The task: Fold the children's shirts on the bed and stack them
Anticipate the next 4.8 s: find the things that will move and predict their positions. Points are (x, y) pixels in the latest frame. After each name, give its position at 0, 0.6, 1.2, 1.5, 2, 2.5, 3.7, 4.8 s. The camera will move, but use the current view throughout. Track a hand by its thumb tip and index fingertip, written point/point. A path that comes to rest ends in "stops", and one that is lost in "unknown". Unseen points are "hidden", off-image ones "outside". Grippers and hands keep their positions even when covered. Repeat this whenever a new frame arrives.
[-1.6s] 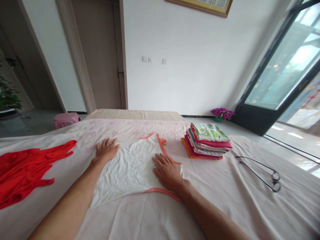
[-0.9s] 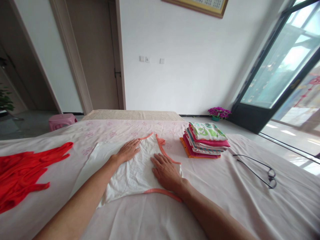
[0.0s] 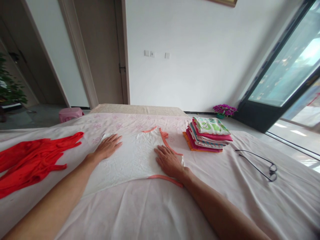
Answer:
left hand: (121, 144)/(121, 137) (148, 150)/(143, 142) (110, 147)/(106, 141) (110, 147)/(107, 140) (113, 148)/(113, 141) (113, 148)/(113, 141) (127, 172)/(126, 158) (95, 176)/(98, 165)
right hand: (158, 158)/(155, 150) (157, 158)/(155, 150) (158, 158)/(155, 150) (155, 157)/(154, 151) (146, 138)/(148, 132) (146, 140)/(150, 133) (157, 164)/(159, 153) (182, 160)/(182, 160)

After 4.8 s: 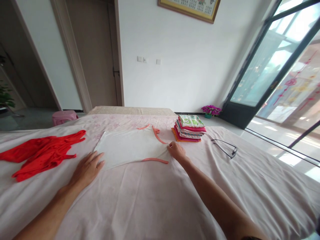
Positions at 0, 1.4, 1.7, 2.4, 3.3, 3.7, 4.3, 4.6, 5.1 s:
white children's shirt with orange trim and colorful print: (131, 145) (127, 146) (127, 145) (128, 141) stops
left hand: (102, 161)/(102, 154) (88, 175)/(96, 172) (93, 167)/(94, 166) (104, 143)/(101, 146) (104, 140)/(100, 142) (111, 140)/(114, 136) (115, 147)/(114, 140) (111, 146)/(108, 139) (98, 153)/(105, 152)
right hand: (169, 147)/(169, 148) (159, 159)/(155, 158) (157, 154)/(156, 155) (152, 138)/(154, 140) (152, 136)/(154, 138) (151, 136)/(151, 133) (145, 144)/(145, 137) (152, 140)/(152, 134) (157, 144)/(153, 145)

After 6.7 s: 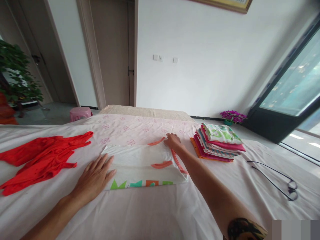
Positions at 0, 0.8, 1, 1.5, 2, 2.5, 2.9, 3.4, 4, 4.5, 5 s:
white children's shirt with orange trim and colorful print: (139, 167) (139, 167) (139, 166) (137, 168) (137, 168) (137, 170) (137, 171) (137, 171) (137, 171) (134, 171) (134, 171)
left hand: (113, 171)/(112, 158) (112, 171)/(113, 159) (112, 171)/(113, 159) (110, 146)/(112, 141) (112, 146)/(112, 146) (104, 157)/(107, 156) (98, 163)/(103, 161) (95, 166)/(101, 166) (90, 170)/(94, 168) (90, 179)/(86, 176) (90, 179)/(85, 184)
right hand: (167, 141)/(166, 137) (166, 148)/(160, 146) (168, 147)/(162, 145) (166, 148)/(161, 141) (166, 148)/(163, 146) (171, 154)/(167, 154) (173, 158)/(170, 160) (175, 160)/(170, 161) (175, 167)/(165, 165) (165, 172)/(162, 172) (167, 170)/(164, 165)

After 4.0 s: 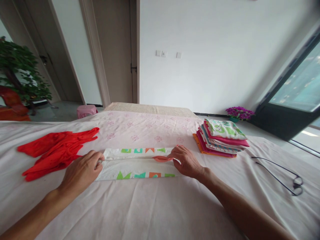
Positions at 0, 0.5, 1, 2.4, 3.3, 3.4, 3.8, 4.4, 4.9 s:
left hand: (98, 162)/(101, 160) (98, 170)/(95, 167) (99, 170)/(94, 174) unknown
right hand: (177, 160)/(168, 159) (167, 165)/(164, 165) (169, 164)/(167, 158) (175, 161)/(173, 157) (172, 156)/(170, 157) (172, 156)/(169, 158) (172, 157)/(169, 157) (159, 156)/(156, 148) (164, 161)/(168, 150)

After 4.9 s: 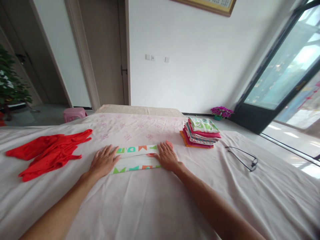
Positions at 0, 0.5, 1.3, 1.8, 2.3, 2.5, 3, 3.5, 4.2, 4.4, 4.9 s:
left hand: (118, 157)/(117, 148) (108, 159)/(108, 150) (107, 157)/(107, 150) (104, 154)/(109, 149) (113, 161)/(118, 154) (112, 162)/(119, 155) (120, 167)/(122, 155) (119, 167)/(123, 156) (113, 171)/(119, 158) (113, 171)/(119, 158) (102, 156)/(98, 153)
right hand: (155, 154)/(158, 145) (159, 154)/(160, 146) (159, 153)/(160, 145) (158, 153)/(160, 145) (158, 153)/(159, 145) (158, 152)/(159, 145) (158, 153)/(159, 145) (156, 152)/(157, 144) (157, 156)/(157, 147) (155, 153)/(156, 146) (151, 158)/(150, 149)

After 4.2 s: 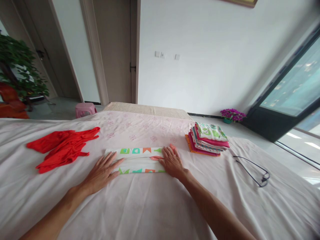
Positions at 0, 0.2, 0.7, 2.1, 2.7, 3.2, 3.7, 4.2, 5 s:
white children's shirt with orange trim and colorful print: (141, 161) (141, 161) (139, 161) (151, 160) (154, 160) (154, 158) (153, 160) (154, 159) (165, 159)
left hand: (117, 171)/(123, 160) (117, 171)/(123, 160) (107, 156)/(104, 153) (140, 152)/(139, 153) (148, 152)/(147, 150) (149, 164)/(150, 152) (131, 154)/(127, 147) (140, 155)/(138, 152) (159, 146)/(159, 140)
right hand: (159, 160)/(161, 151) (158, 158)/(160, 150) (154, 162)/(153, 152) (163, 153)/(159, 150) (163, 154)/(159, 151) (151, 167)/(150, 153) (156, 160)/(154, 152) (155, 161)/(151, 155) (167, 145)/(161, 151)

